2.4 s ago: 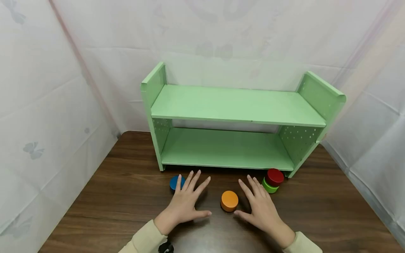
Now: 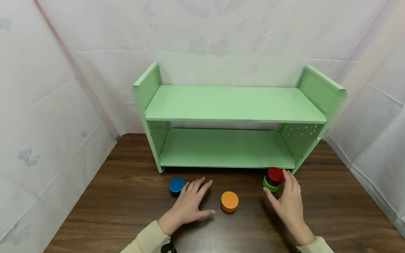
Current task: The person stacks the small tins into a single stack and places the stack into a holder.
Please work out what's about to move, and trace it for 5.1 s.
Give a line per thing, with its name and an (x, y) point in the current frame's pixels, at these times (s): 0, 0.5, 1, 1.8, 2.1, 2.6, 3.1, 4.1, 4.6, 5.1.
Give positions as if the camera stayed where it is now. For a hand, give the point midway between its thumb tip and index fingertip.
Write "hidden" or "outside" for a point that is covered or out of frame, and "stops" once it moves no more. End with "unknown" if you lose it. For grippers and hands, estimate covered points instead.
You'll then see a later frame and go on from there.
left hand: (208, 197) (211, 195) (214, 196) (217, 197) (219, 197) (223, 199) (226, 200) (228, 202) (225, 199) (224, 199)

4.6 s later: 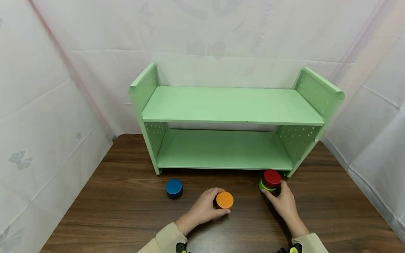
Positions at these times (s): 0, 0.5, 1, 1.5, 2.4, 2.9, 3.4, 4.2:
orange round tin: (225, 201) (224, 200) (227, 200) (228, 200) (231, 196) (234, 190) (236, 187) (239, 185)
red round tin: (271, 179) (270, 179) (269, 180) (269, 180) (265, 181) (263, 183) (260, 183) (255, 186)
green round tin: (266, 188) (265, 188) (264, 189) (264, 189) (261, 190) (258, 192) (255, 193) (252, 196)
left hand: (223, 201) (222, 201) (224, 201) (227, 202) (229, 196) (232, 190) (234, 186) (238, 184)
right hand: (267, 187) (264, 188) (264, 188) (263, 188) (260, 189) (258, 190) (255, 191) (249, 193)

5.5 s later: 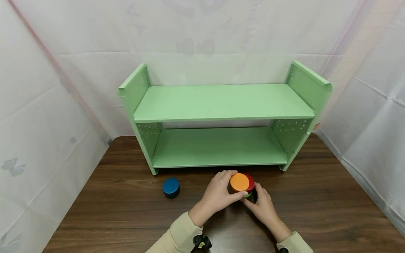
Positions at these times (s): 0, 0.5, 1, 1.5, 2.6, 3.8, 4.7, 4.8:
orange round tin: (239, 183) (239, 182) (241, 182) (243, 181) (242, 182) (244, 180) stops
left hand: (238, 183) (238, 182) (240, 181) (241, 180) (241, 181) (243, 179) stops

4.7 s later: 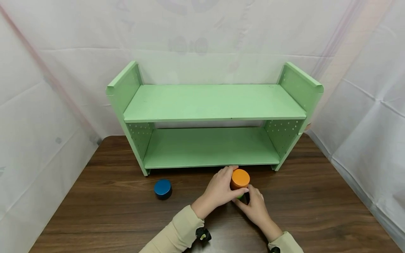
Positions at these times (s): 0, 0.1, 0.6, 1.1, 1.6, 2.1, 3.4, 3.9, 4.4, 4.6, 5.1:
green round tin: (240, 196) (240, 196) (232, 193) (234, 194) stops
left hand: (238, 178) (238, 178) (236, 180) (229, 181) (222, 182) (212, 184) (190, 184) (184, 181) (178, 179) (177, 179) (172, 180)

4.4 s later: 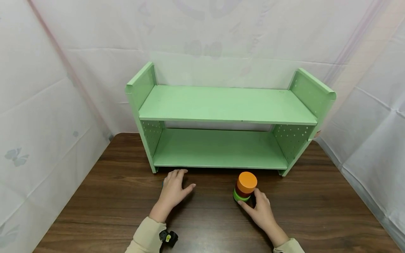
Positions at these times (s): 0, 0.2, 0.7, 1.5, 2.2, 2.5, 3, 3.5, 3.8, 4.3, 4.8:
blue round tin: (171, 186) (171, 186) (171, 186) (176, 186) (174, 186) (174, 187) (175, 187) (178, 186) (181, 186) stops
left hand: (186, 178) (184, 177) (180, 178) (178, 186) (174, 188) (174, 188) (176, 187) (180, 186) (182, 186) (184, 184) (185, 183)

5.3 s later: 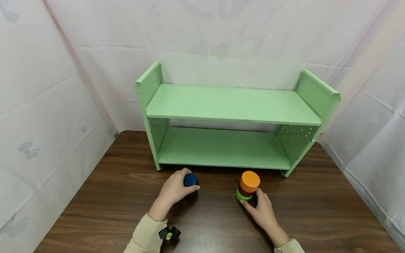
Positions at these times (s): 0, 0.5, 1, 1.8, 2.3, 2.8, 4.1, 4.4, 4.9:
blue round tin: (190, 181) (191, 181) (193, 181) (195, 180) (197, 179) (199, 178) (207, 177) (208, 178) (212, 178)
left hand: (190, 180) (191, 181) (192, 181) (195, 179) (197, 177) (200, 175) (208, 174) (210, 175) (214, 175)

